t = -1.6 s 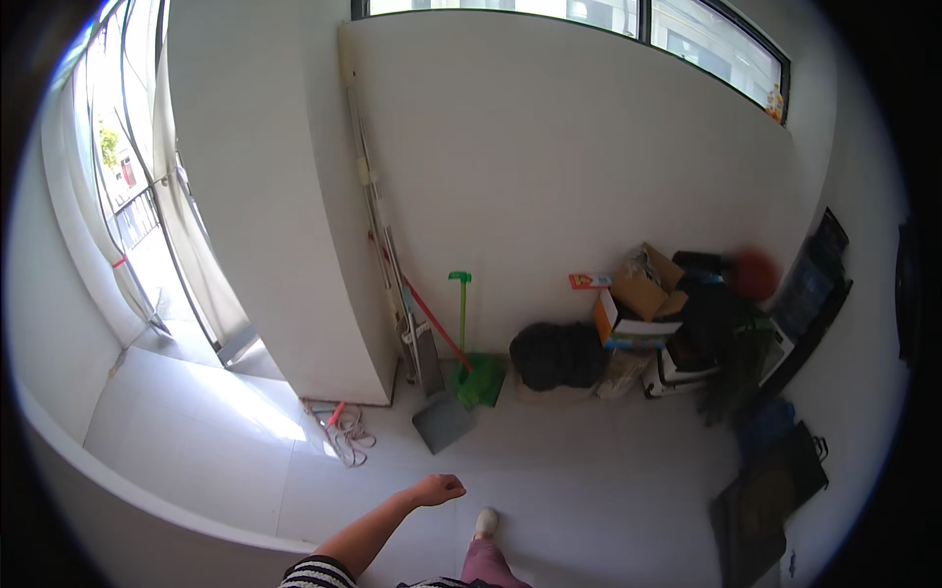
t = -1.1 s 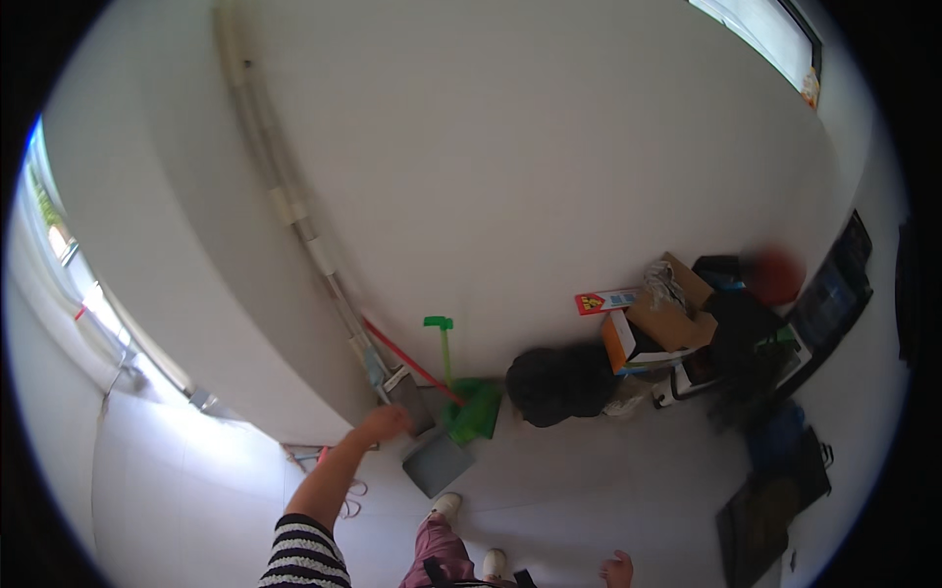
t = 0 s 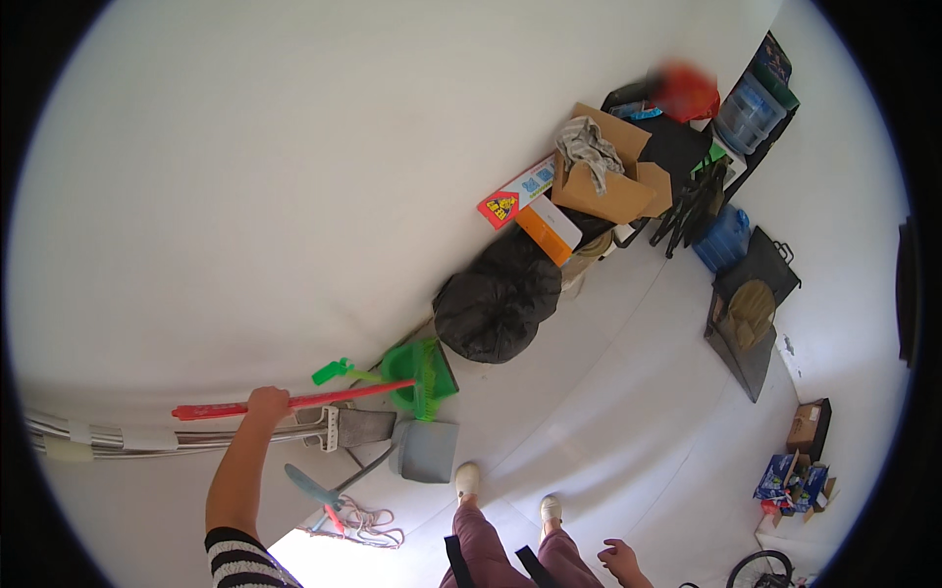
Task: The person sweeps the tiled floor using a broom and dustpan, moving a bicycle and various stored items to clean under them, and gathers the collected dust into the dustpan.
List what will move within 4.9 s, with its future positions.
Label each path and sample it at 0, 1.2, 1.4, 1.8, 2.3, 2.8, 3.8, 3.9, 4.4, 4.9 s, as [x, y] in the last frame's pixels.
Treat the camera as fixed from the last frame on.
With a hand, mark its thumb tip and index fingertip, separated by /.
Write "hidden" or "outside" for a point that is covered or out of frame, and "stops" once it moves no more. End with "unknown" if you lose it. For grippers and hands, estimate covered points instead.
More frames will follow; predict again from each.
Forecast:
broom with red handle and green bristles: [336, 397] [470, 464] [510, 461] [522, 499] [605, 498] [631, 394] [715, 300] [716, 303] [719, 453] [747, 415]
grey long-handled dustpan: [422, 451] [422, 451] [422, 451] [413, 443] [421, 441] [468, 431] [620, 293] [623, 294] [643, 311] [684, 317]
left hand: [293, 413]/[281, 405] [471, 505]/[460, 512] [449, 497]/[440, 486] [328, 494]/[316, 486] [352, 501]/[343, 500] [478, 502]/[473, 510] [684, 306]/[675, 315] [686, 303]/[678, 312] [717, 287]/[709, 294] [757, 316]/[749, 321]
right hand: [601, 555]/[606, 542] [466, 511]/[449, 515] [529, 502]/[523, 507] [558, 571]/[561, 563] outside [670, 465]/[668, 468] [734, 331]/[733, 328] [733, 333]/[733, 330] [720, 499]/[717, 502] [751, 460]/[750, 458]

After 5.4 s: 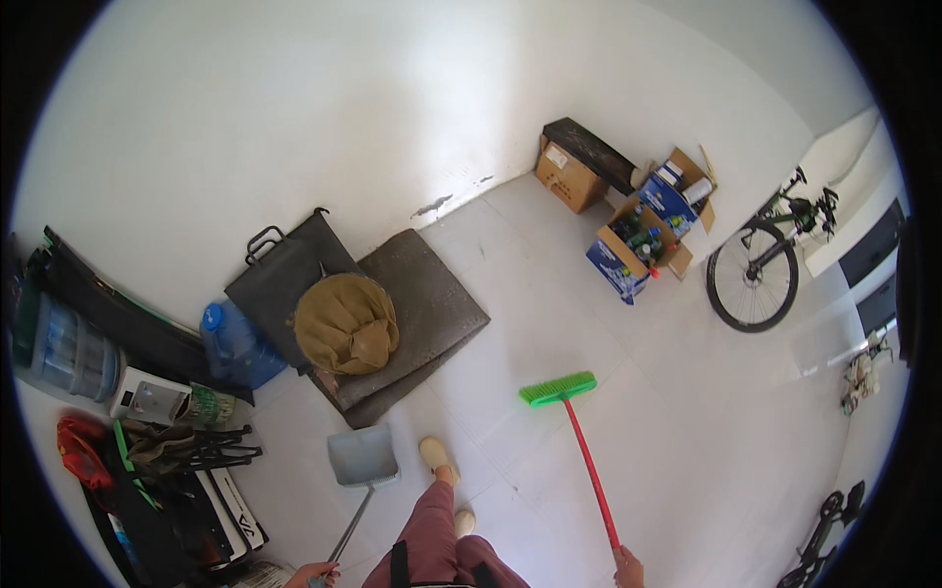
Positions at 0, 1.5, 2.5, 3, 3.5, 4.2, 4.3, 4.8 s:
broom with red handle and green bristles: [590, 465] [573, 282] [547, 273] [562, 249] [621, 391] [602, 414] [634, 447] [698, 349]
grey long-handled dustpan: [364, 459] [437, 321] [440, 319] [451, 322] [444, 352] [470, 373] [478, 374] [555, 364]
left hand: [329, 562]/[336, 567] [423, 406]/[432, 423] [430, 390]/[439, 406] [431, 388]/[433, 396] [411, 431]/[415, 439] [431, 428]/[430, 430] [440, 430]/[439, 431] [564, 435]/[552, 432]
right hand: [614, 554]/[616, 544] [627, 352]/[626, 347] [596, 338]/[587, 324] [599, 319]/[593, 304] [653, 468]/[652, 459] [632, 494]/[634, 484] [654, 525]/[656, 519] [698, 395]/[695, 398]

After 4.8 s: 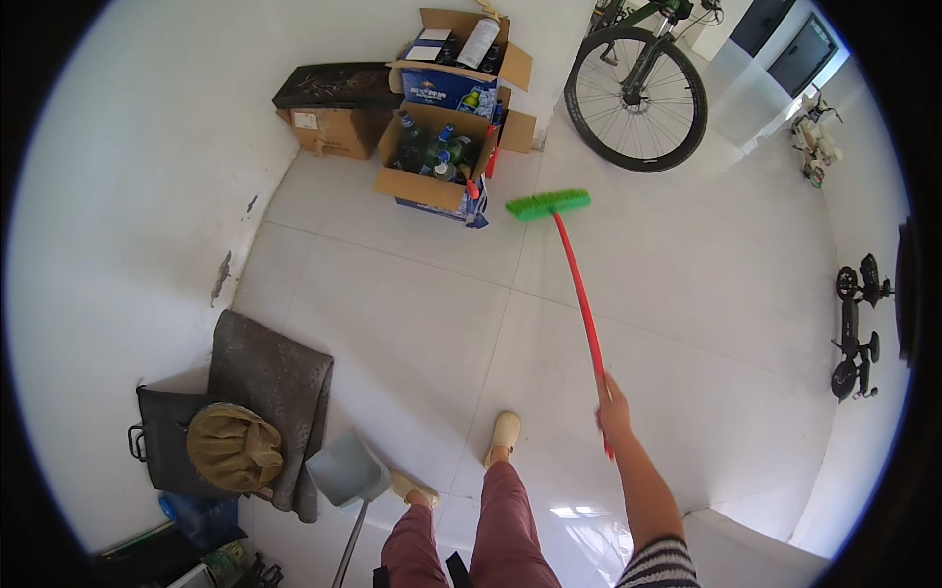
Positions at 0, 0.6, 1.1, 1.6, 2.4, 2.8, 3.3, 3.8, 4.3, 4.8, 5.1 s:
broom with red handle and green bristles: [581, 297] [598, 344] [645, 464] [656, 500] [650, 487] [665, 535] [580, 568] [654, 576] outside [683, 571] [634, 552]
grey long-handled dustpan: [349, 472] [430, 410] [465, 440] [445, 464] [451, 535] [445, 570] outside outside outside outside outside
left hand: outside [391, 579]/[401, 581] [376, 565]/[383, 573] [382, 585]/outside outside outside outside outside outside outside outside
right hand: [605, 384]/[607, 376] [653, 454]/[647, 433] [645, 585]/[653, 570] [679, 577]/[680, 565] [674, 564]/[674, 552] outside outside outside outside outside [668, 574]/[666, 565]

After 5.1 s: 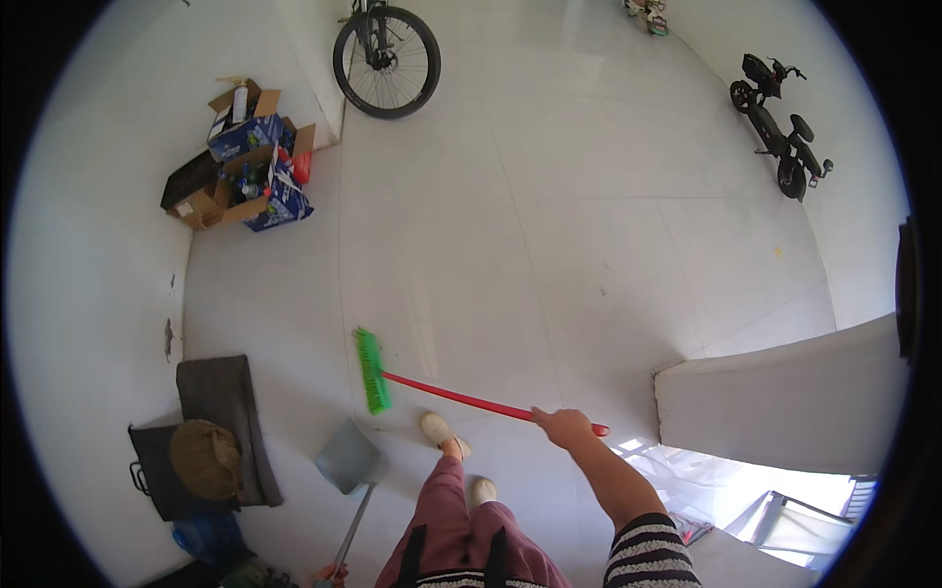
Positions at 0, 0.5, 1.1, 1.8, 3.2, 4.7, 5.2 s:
broom with red handle and green bristles: [465, 398] [634, 292] [448, 194] [395, 113] [557, 84] [493, 302] [579, 279]
grey long-handled dustpan: [350, 457] [346, 353] [353, 233] [340, 117] [404, 37] hidden hidden
left hand: [335, 568]/[345, 569] [317, 476]/[327, 483] [325, 362]/[334, 367] [310, 200]/[319, 208] [341, 72]/[342, 87] [507, 86]/[505, 93] [595, 170]/[591, 184]
right hand: [554, 423]/[544, 411] [710, 368]/[710, 361] [536, 202]/[531, 197] [455, 118]/[452, 117] [567, 98]/[574, 106] [352, 307]/[344, 311] [540, 244]/[532, 246]

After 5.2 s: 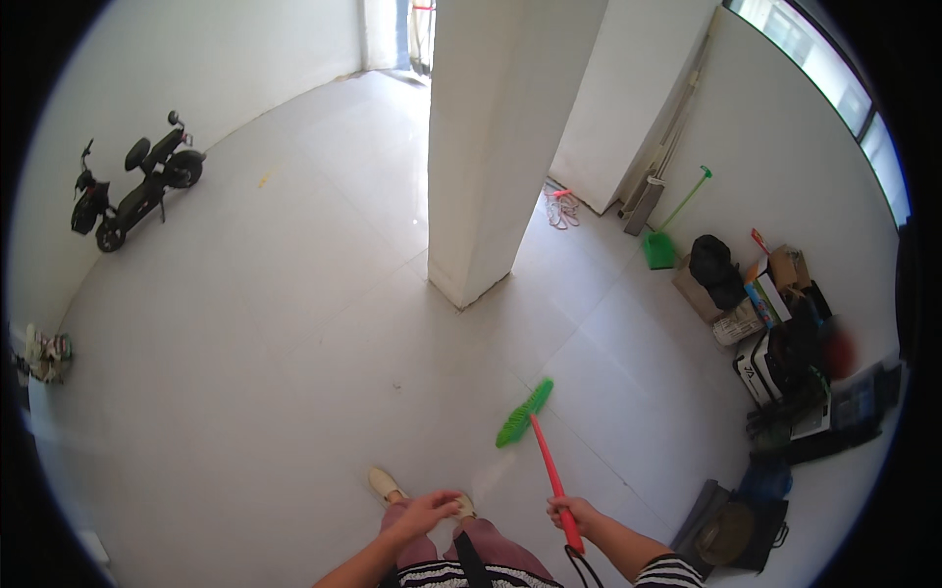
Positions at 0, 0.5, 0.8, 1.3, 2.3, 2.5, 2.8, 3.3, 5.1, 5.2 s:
broom with red handle and green bristles: [548, 459] [516, 386] [524, 315] [446, 343] [305, 318] [317, 327] [341, 307] [472, 354] [679, 259] [696, 284]
left hand: [453, 505]/[457, 497] [496, 451]/[499, 463] [500, 354]/[505, 362] [404, 391]/[407, 398] [227, 331]/[233, 338] [227, 332]/[237, 341] [267, 317]/[275, 324] [393, 349]/[396, 359] [658, 238]/[653, 248] [664, 237]/[661, 247]
right hand: [548, 502]/[550, 505] [491, 429]/[500, 432] [497, 349]/[508, 352] [429, 377]/[428, 387] [267, 337]/[266, 343] [274, 341]/[275, 351] [306, 323]/[305, 330] [409, 370]/[405, 379] [650, 261]/[650, 266] [680, 284]/[681, 289]

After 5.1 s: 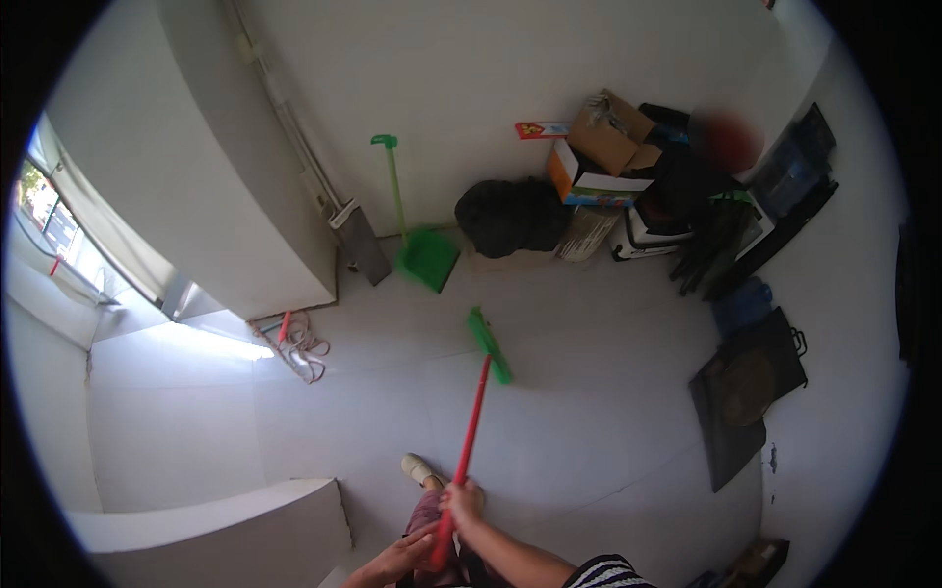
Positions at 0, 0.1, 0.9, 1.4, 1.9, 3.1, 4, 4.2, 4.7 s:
broom with red handle and green bristles: [473, 429] [527, 399] [555, 338] [541, 326] [486, 296] [447, 305] [465, 327] [460, 334] [459, 338]
green long-handled dustpan: [425, 257] [425, 257] [425, 257] [425, 257] [425, 257] [347, 324] [365, 292] [378, 284] [416, 255]
left hand: [418, 535]/[426, 526] [424, 506]/[434, 500] [408, 391]/[409, 397] [392, 256]/[390, 257] [413, 159]/[400, 158] [255, 228]/[255, 220] [287, 194]/[287, 186] [315, 186]/[315, 180] [389, 154]/[386, 155]
right hand: [439, 485]/[446, 483] [506, 447]/[513, 445] [566, 388]/[565, 384] [559, 388]/[563, 378] [480, 348]/[492, 350] [458, 368]/[471, 358] [438, 366]/[454, 367] [441, 376]/[457, 372] [436, 407]/[449, 407]

